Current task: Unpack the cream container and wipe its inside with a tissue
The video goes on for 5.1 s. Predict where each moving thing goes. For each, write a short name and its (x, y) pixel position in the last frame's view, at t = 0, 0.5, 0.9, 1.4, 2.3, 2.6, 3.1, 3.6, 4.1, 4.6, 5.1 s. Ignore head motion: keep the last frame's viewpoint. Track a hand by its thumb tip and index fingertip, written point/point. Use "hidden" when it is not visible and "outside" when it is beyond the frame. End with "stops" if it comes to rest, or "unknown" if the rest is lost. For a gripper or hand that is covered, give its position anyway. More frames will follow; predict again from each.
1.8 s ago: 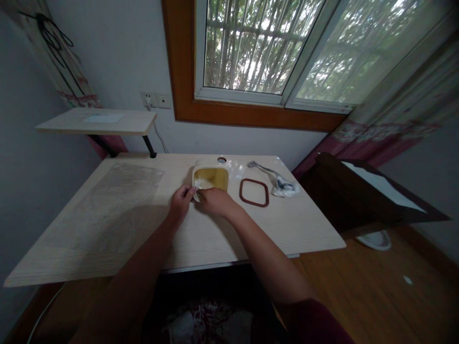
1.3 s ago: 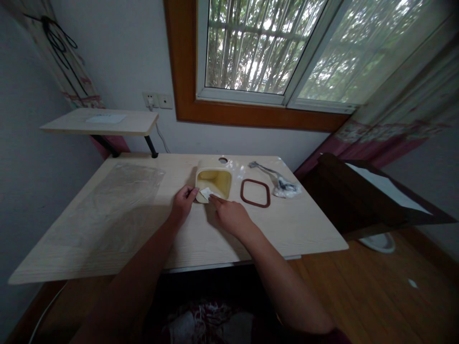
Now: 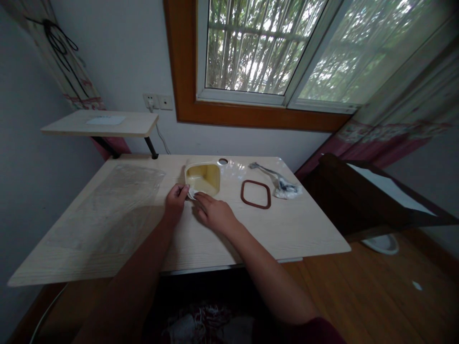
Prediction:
white tissue: (192, 193) (199, 190) (194, 193) (192, 193) (192, 180) (192, 180) (195, 180) hidden hidden hidden hidden
right hand: (199, 209)/(194, 195) (201, 206)/(202, 197) (191, 205)/(197, 197) (191, 203)/(193, 199) (189, 192)/(193, 191) (188, 191)/(192, 189) (193, 186)/(198, 189) (194, 185)/(200, 186) (198, 185)/(202, 187) (196, 187)/(199, 189) (195, 188)/(199, 188)

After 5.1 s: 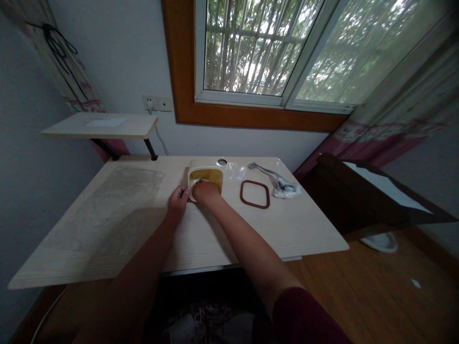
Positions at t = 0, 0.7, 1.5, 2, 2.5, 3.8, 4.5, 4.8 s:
white tissue: hidden (195, 184) (200, 193) (196, 194) (195, 193) (197, 192) (206, 190) (198, 191)
right hand: (194, 189)/(198, 188) (190, 195)/(195, 193) (204, 210)/(200, 195) (199, 211)/(195, 195) (201, 208)/(197, 194) (202, 208)/(199, 194) (205, 206)/(204, 192) (198, 208)/(198, 193)

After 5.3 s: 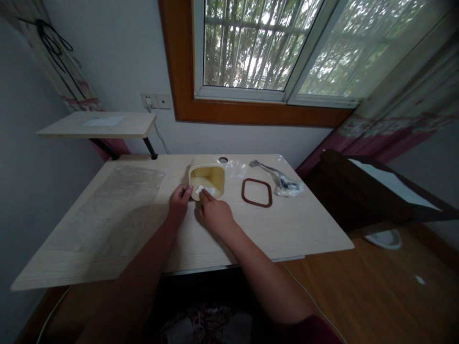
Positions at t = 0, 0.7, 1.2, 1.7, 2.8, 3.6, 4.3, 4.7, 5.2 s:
cream square container: (207, 181) (208, 180) (207, 179) (197, 173) (201, 178) (201, 176) stops
white tissue: (200, 190) (210, 188) (199, 192) (208, 183) (213, 179) (189, 189) (194, 186) stops
left hand: (192, 187)/(191, 194) (193, 187)/(191, 194) (192, 187)/(191, 194) (186, 184)/(190, 188) (184, 184)/(181, 188) (187, 185)/(182, 191) (188, 185)/(182, 187) stops
right hand: (201, 208)/(201, 192) (211, 204)/(211, 191) (204, 209)/(201, 193) (215, 189)/(210, 184) (219, 189)/(214, 185) (193, 205)/(191, 189) (204, 197)/(198, 188) stops

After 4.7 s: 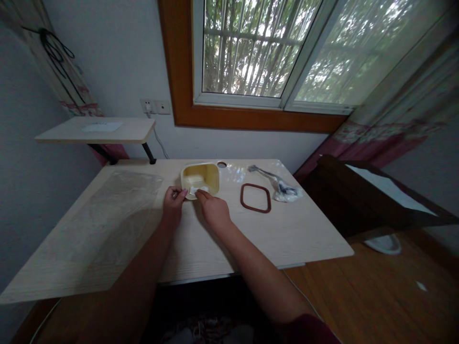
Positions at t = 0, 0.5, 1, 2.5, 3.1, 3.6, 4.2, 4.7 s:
right hand: (203, 203)/(197, 194) (203, 203)/(196, 194) (202, 203)/(195, 195) (190, 193)/(191, 191) (197, 188)/(200, 189) (198, 188)/(202, 189) (196, 189)/(198, 190) (190, 190)/(190, 187)

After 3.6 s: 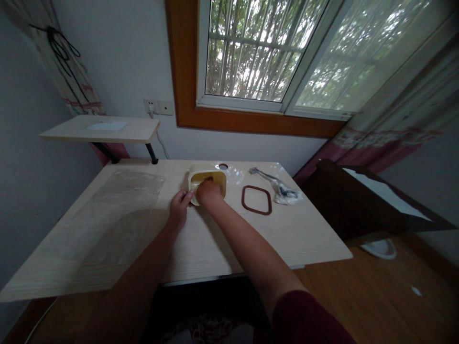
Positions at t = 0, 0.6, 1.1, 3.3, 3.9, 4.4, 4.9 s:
white tissue: hidden hidden hidden (190, 187) (191, 198) (211, 197) (210, 194)
right hand: (201, 189)/(204, 189) (198, 190)/(201, 191) (192, 190)/(192, 187) (194, 193)/(196, 193) (192, 207)/(195, 204) (215, 213)/(213, 200) (213, 210)/(212, 196)

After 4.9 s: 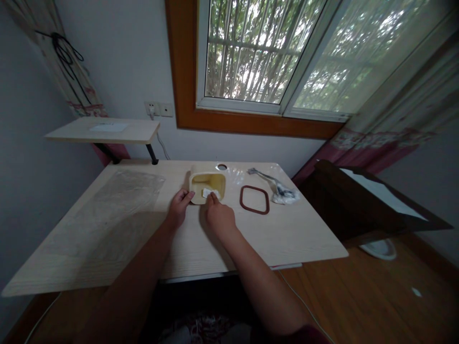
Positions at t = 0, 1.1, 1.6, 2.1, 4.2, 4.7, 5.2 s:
white tissue: (209, 193) (210, 194) (208, 195) (200, 198) (210, 194) (207, 195) (198, 197)
right hand: (211, 209)/(210, 196) (209, 209)/(208, 199) (208, 211)/(206, 198) (201, 215)/(199, 200) (205, 211)/(206, 199) (205, 213)/(204, 199) (197, 214)/(194, 200)

